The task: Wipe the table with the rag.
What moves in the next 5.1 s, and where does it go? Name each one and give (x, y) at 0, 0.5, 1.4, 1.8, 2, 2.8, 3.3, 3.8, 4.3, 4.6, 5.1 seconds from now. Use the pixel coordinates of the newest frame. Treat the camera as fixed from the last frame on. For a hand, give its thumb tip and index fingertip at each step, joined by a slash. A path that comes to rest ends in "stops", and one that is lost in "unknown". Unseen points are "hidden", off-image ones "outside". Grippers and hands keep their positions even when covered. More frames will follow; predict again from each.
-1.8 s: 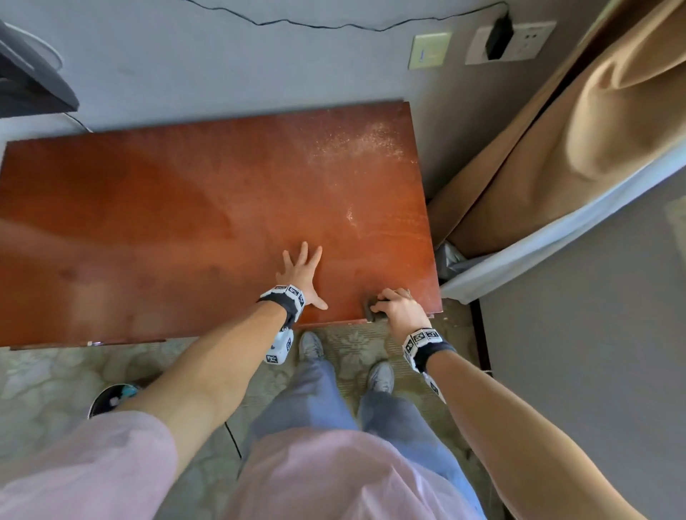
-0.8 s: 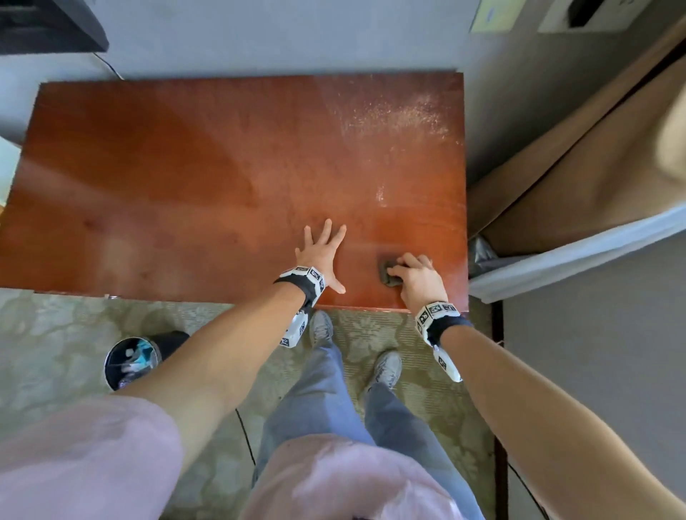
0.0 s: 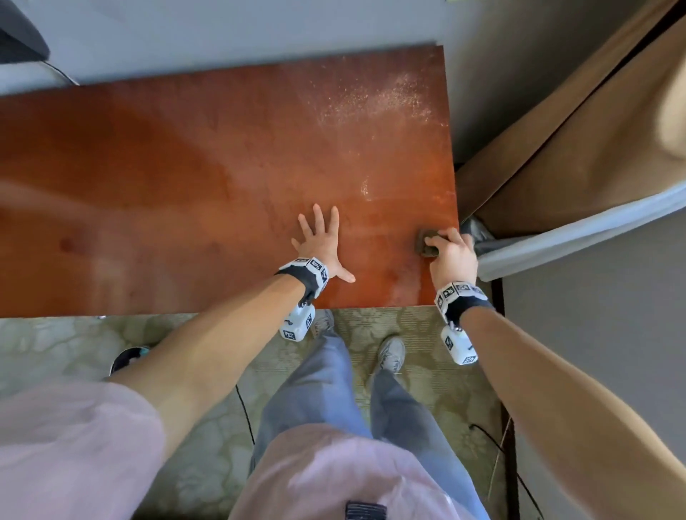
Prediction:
dark olive-brown rag: (428, 242) (425, 243) (386, 170) (397, 240) (395, 266) (344, 187) (375, 234) (341, 162) (297, 108) (310, 141) (322, 147)
left hand: (353, 285)/(331, 211) (349, 286)/(329, 212) (352, 283)/(330, 211) (351, 284)/(329, 210) (353, 283)/(331, 210) (351, 284)/(329, 211) (342, 260)/(322, 201) (307, 206)/(285, 137) (305, 204)/(283, 136) (305, 203)/(283, 135) (273, 159)/(249, 98)
right hand: (450, 263)/(431, 244) (444, 267)/(427, 251) (403, 183)/(389, 175) (419, 263)/(400, 248) (417, 284)/(396, 272) (365, 197)/(347, 191) (398, 243)/(378, 237) (360, 170)/(344, 164) (308, 113)/(300, 111) (326, 146)/(313, 145) (342, 153)/(326, 150)

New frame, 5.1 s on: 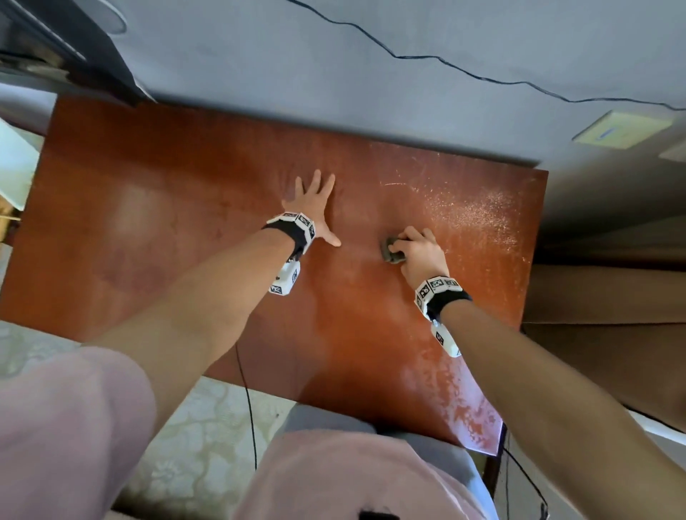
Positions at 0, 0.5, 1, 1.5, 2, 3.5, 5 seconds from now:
dark olive-brown rag: (393, 250) (364, 165) (371, 216) (385, 195) (345, 138) (360, 242) (473, 363)
left hand: (339, 251)/(331, 177) (338, 249)/(330, 177) (337, 250)/(329, 177) (333, 231)/(329, 158) (332, 230)/(327, 158) (332, 234)/(328, 159) (400, 397)/(425, 327)
right hand: (412, 264)/(396, 254) (370, 174)/(366, 168) (389, 230)/(374, 223) (400, 206)/(388, 200) (358, 143)/(347, 140) (376, 258)/(363, 251) (487, 383)/(469, 364)

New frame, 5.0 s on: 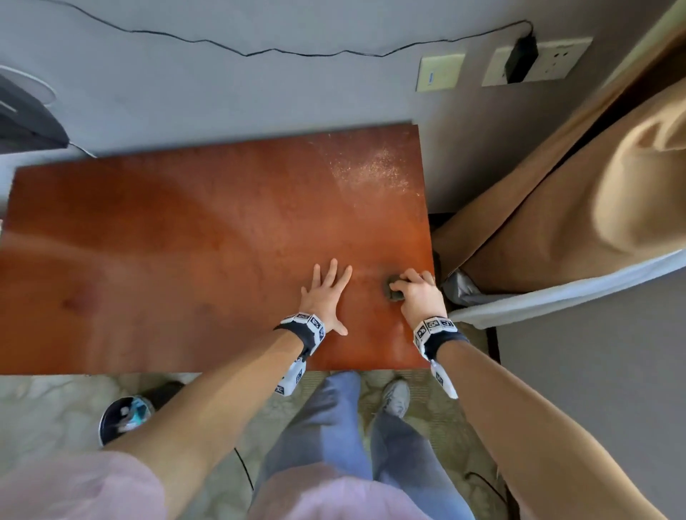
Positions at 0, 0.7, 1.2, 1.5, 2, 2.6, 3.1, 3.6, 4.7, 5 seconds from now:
dark olive-brown rag: (398, 288) (386, 274) (402, 244) (407, 188) (404, 193) (406, 210) (398, 127) (399, 143) (397, 220) (384, 157)
left hand: (343, 337)/(348, 269) (341, 336)/(346, 270) (333, 259)/(312, 196) (334, 258)/(314, 194) (333, 257)/(314, 194) (323, 222)/(295, 168) stops
right hand: (413, 301)/(395, 291) (404, 293)/(387, 279) (414, 266)/(403, 248) (420, 199)/(408, 188) (419, 209)/(406, 198) (423, 223)/(408, 216) (408, 132)/(399, 128) (415, 153)/(400, 144) (411, 236)/(395, 226) (398, 168)/(386, 160)

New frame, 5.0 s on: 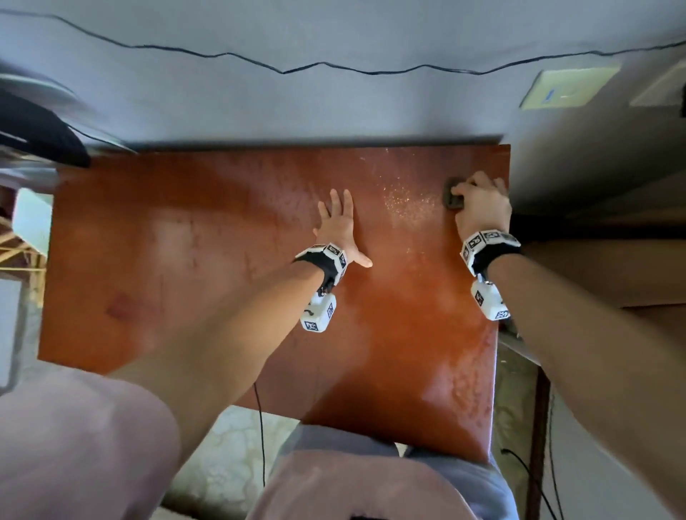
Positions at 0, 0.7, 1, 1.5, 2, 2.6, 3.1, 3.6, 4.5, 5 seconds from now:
dark olive-brown rag: (456, 193) (453, 272) (440, 310) (439, 203) (441, 158) (449, 254) (441, 143) (449, 202) (457, 245) (433, 329)
right hand: (473, 211)/(458, 196) (470, 304)/(452, 279) (457, 344)/(438, 322) (457, 223)/(439, 205) (458, 172)/(441, 158) (467, 280)/(446, 258) (457, 149)/(446, 146) (469, 218)/(451, 204) (472, 275)/(456, 253) (439, 357)/(424, 340)

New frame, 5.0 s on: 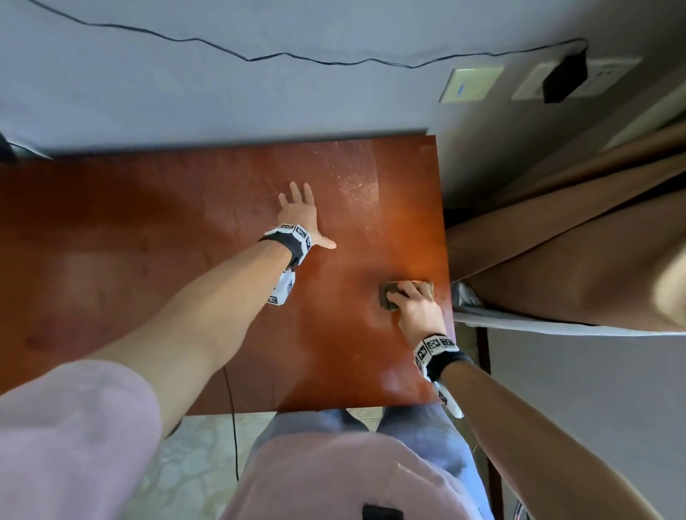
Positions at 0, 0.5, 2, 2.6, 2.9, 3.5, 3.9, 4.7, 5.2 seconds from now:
dark olive-brown rag: (399, 294) (361, 202) (323, 173) (359, 218) (355, 165) (362, 181) (370, 167) (372, 161) (373, 192)
left hand: (336, 249)/(303, 185) (335, 249)/(303, 185) (309, 238)/(289, 170) (308, 235)/(287, 163) stops
right hand: (408, 317)/(393, 305) (376, 215)/(363, 207) (342, 189)/(328, 181) (378, 235)/(361, 224) (371, 180)/(357, 168) (380, 199)/(365, 187) (385, 178)/(373, 167) (390, 172)/(377, 161) (394, 209)/(376, 198)

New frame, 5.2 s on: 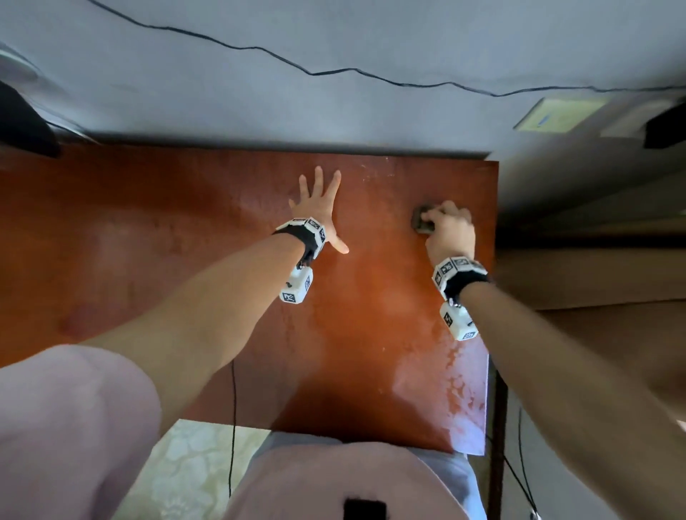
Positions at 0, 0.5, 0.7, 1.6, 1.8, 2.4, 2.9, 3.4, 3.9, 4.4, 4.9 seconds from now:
dark olive-brown rag: (424, 219) (385, 232) (378, 181) (355, 177) (343, 151) (405, 280) (419, 407) (372, 363) (333, 298) (307, 419) outside
left hand: (347, 256)/(336, 173) (330, 247)/(327, 169) (331, 247)/(326, 169) (330, 247)/(327, 166) (328, 246)/(325, 166) (332, 268)/(333, 208) (311, 419)/(303, 339) (310, 423)/(306, 341) (307, 422)/(302, 341) (265, 457)/(233, 387) outside
right hand: (445, 241)/(426, 225) (405, 251)/(386, 235) (392, 191)/(377, 181) (364, 185)/(355, 178) (354, 157)/(346, 153) (422, 304)/(406, 288) (448, 448)/(416, 423) (393, 374)/(375, 366) (349, 310)/(337, 303) (312, 431)/(300, 412) outside

